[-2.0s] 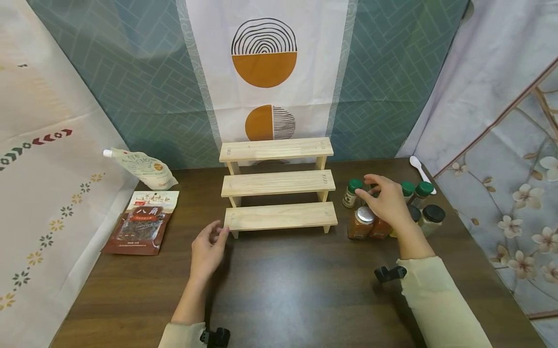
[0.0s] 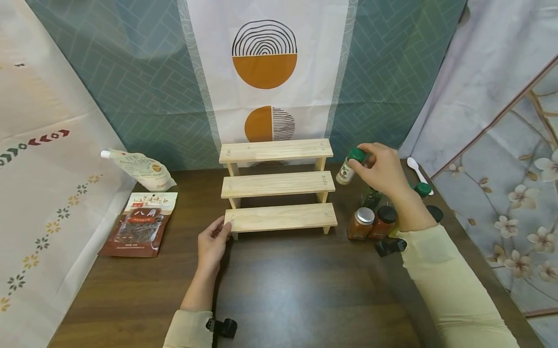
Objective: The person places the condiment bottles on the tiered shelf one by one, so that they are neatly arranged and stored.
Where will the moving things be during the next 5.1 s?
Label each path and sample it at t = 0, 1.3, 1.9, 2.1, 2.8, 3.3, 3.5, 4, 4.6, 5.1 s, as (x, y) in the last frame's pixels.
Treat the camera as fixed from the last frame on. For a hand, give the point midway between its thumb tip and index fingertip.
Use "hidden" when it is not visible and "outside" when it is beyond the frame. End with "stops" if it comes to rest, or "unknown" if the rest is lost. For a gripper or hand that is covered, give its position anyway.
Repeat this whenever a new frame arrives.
green-capped bottle of beige spice: (350, 167) (300, 147) (273, 136) (263, 134) (241, 136) stops
right hand: (352, 156) (297, 132) (269, 121) (259, 120) (234, 123) (244, 120) (257, 131) (307, 157) (362, 173) (372, 186)

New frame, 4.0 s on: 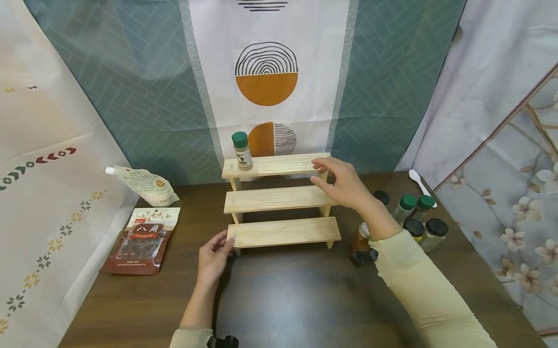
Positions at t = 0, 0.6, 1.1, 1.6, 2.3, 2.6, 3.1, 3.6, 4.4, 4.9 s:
black-capped jar of green herbs: (380, 199) (380, 199) (380, 207) (376, 206) (373, 196) (369, 186) (357, 170) (344, 158) (310, 148) (292, 146)
right hand: (309, 171) (363, 185) (373, 198) (371, 197) (372, 186) (370, 174) (360, 158) (346, 144) (308, 135) (288, 135)

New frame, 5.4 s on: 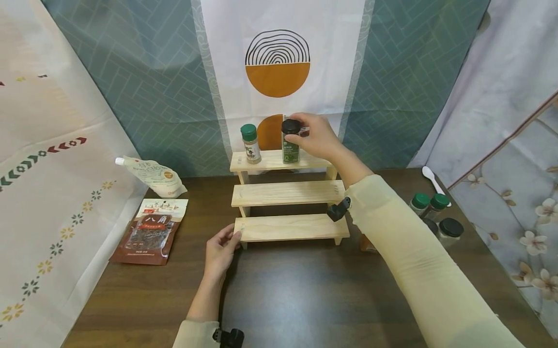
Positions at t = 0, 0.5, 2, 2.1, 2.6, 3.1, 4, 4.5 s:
right hand: (284, 128) (288, 125) (351, 164) (356, 166) (380, 178) (401, 183) (417, 195) (414, 198)

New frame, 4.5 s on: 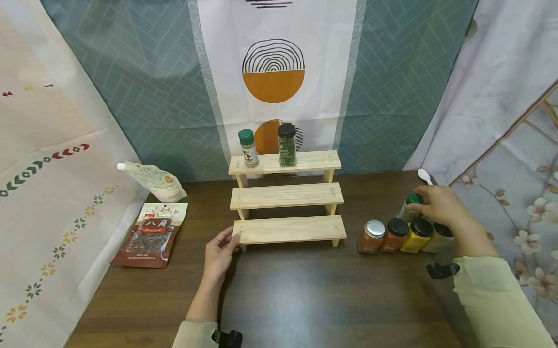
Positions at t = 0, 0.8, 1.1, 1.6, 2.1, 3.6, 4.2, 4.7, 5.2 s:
green-capped bottle of white powder: (409, 208) (389, 181) (379, 169) (361, 153) (343, 143) (326, 143) stops
right hand: (409, 199) (391, 169) (381, 157) (362, 140) (342, 129) (337, 141) (355, 163) (371, 178) (393, 187)

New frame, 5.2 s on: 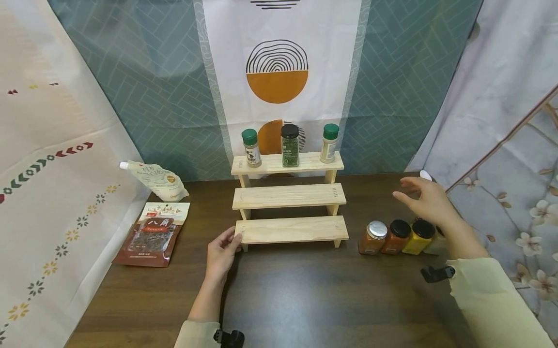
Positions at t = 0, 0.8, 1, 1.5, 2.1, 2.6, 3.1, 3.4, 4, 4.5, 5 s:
green-capped bottle of red spice: (435, 206) (431, 210) (431, 210) (431, 209) (422, 200) (410, 193) (390, 193) (381, 190) (361, 179) (334, 177) (313, 180)
right hand: (395, 188) (427, 193) (429, 196) (430, 201) (422, 191) (409, 184) (389, 184) (380, 181) (358, 169) (331, 166) (307, 169)

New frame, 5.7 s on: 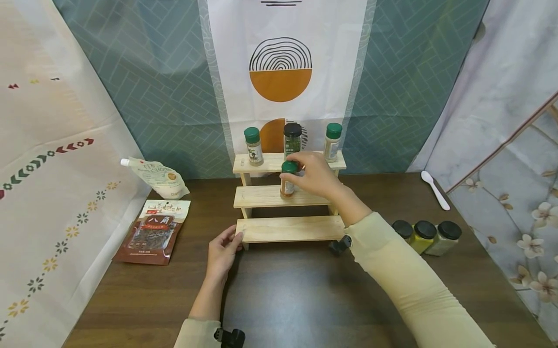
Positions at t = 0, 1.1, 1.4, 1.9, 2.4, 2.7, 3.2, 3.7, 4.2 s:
green-capped bottle of red spice: (288, 180) (257, 180) stops
right hand: (280, 170) (246, 170) (242, 172) (249, 176) (277, 183) (291, 189) (311, 197) (336, 206) (359, 212)

